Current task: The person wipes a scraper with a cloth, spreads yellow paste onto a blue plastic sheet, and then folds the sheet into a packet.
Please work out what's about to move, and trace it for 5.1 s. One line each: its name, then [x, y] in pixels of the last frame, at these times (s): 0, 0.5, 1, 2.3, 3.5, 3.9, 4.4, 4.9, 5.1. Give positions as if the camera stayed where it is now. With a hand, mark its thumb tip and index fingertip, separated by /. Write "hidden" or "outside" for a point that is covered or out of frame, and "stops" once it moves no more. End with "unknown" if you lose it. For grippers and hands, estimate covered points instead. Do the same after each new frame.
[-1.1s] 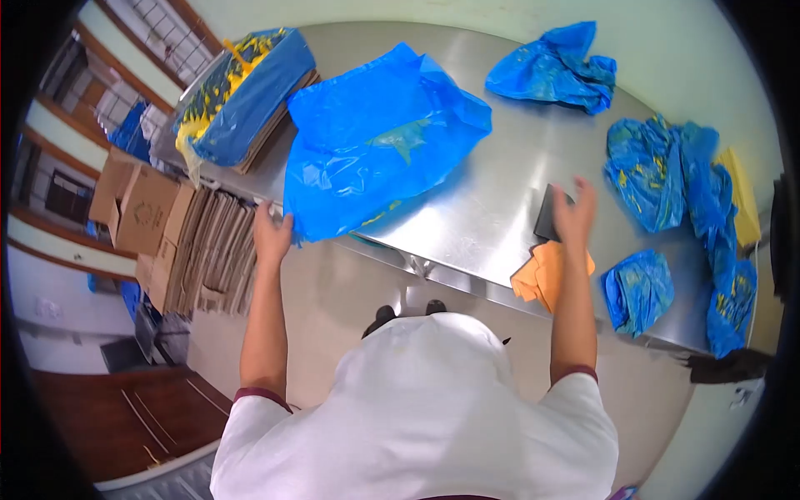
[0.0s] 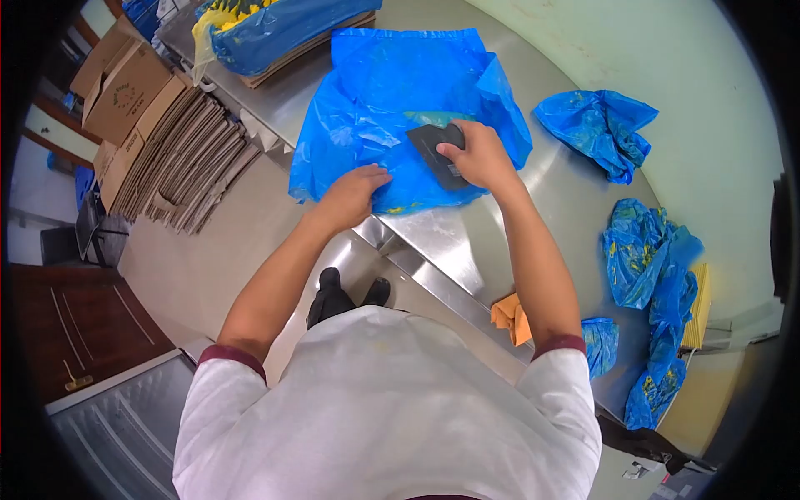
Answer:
dark gray plastic scraper: [440, 152] [448, 153] [551, 234] [447, 168] [557, 253] stops
large smooth blue plastic sheet: [406, 119] [389, 121] [400, 121] [405, 115] [437, 115] [443, 114] [439, 113] [432, 115] [432, 115]
left hand: [364, 193]/[389, 178] [364, 224]/[374, 195] [386, 228]/[392, 220] [468, 226]/[461, 190] [496, 185]/[491, 170] [496, 171]/[491, 169] [495, 184]/[488, 178] [486, 169]/[484, 174] [485, 168]/[483, 173]
right hand: [442, 151]/[451, 130] [450, 146]/[456, 122] [557, 227]/[573, 214] [459, 173]/[449, 160] [506, 179]/[499, 175] [502, 176]/[497, 174] [496, 172]/[492, 173] [489, 171]/[487, 178] [490, 173]/[489, 179]

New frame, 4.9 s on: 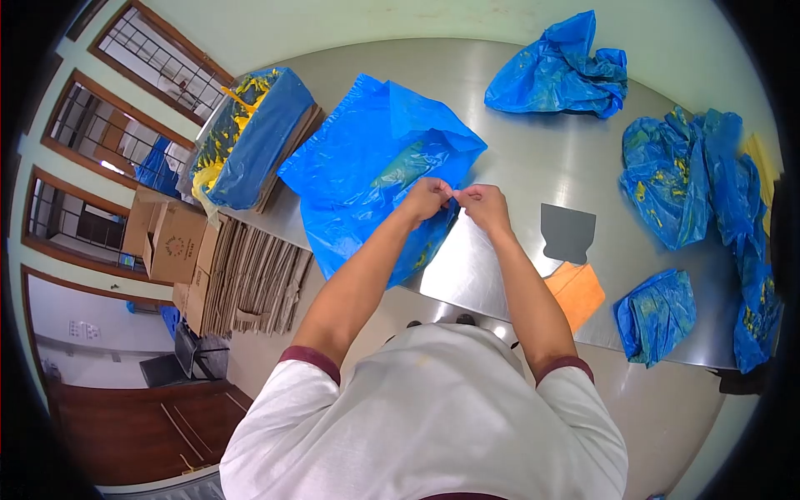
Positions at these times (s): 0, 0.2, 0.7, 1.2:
left hand: [451, 192]/[452, 197] [450, 192]/[450, 197] [428, 181]/[429, 185] [378, 155]/[377, 158]
right hand: [454, 193]/[462, 197] [457, 194]/[463, 198] [463, 198]/[466, 202] [473, 197]/[476, 200]

